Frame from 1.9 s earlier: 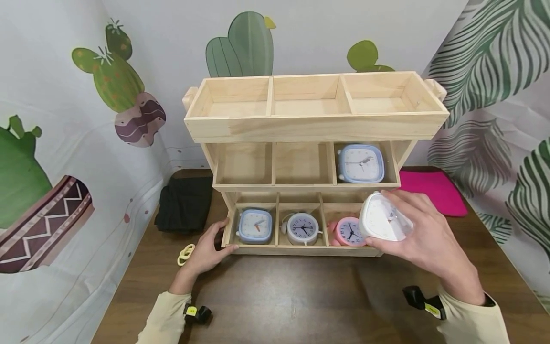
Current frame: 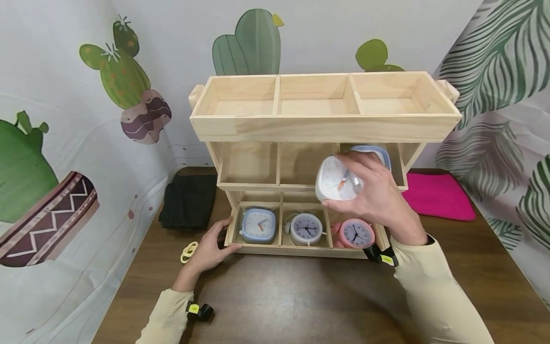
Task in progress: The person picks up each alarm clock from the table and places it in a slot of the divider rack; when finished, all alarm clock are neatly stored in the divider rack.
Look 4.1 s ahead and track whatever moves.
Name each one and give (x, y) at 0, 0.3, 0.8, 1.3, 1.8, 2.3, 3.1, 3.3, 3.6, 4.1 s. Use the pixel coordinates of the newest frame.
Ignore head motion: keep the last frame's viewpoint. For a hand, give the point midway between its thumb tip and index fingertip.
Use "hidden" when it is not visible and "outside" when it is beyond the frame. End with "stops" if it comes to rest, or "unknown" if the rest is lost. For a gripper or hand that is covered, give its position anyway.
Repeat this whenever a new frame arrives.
white square alarm clock: (339, 182) (328, 177) (315, 166) (309, 162) (305, 160) (302, 160) stops
right hand: (331, 183) (320, 178) (307, 166) (299, 158) (297, 155) (294, 157) stops

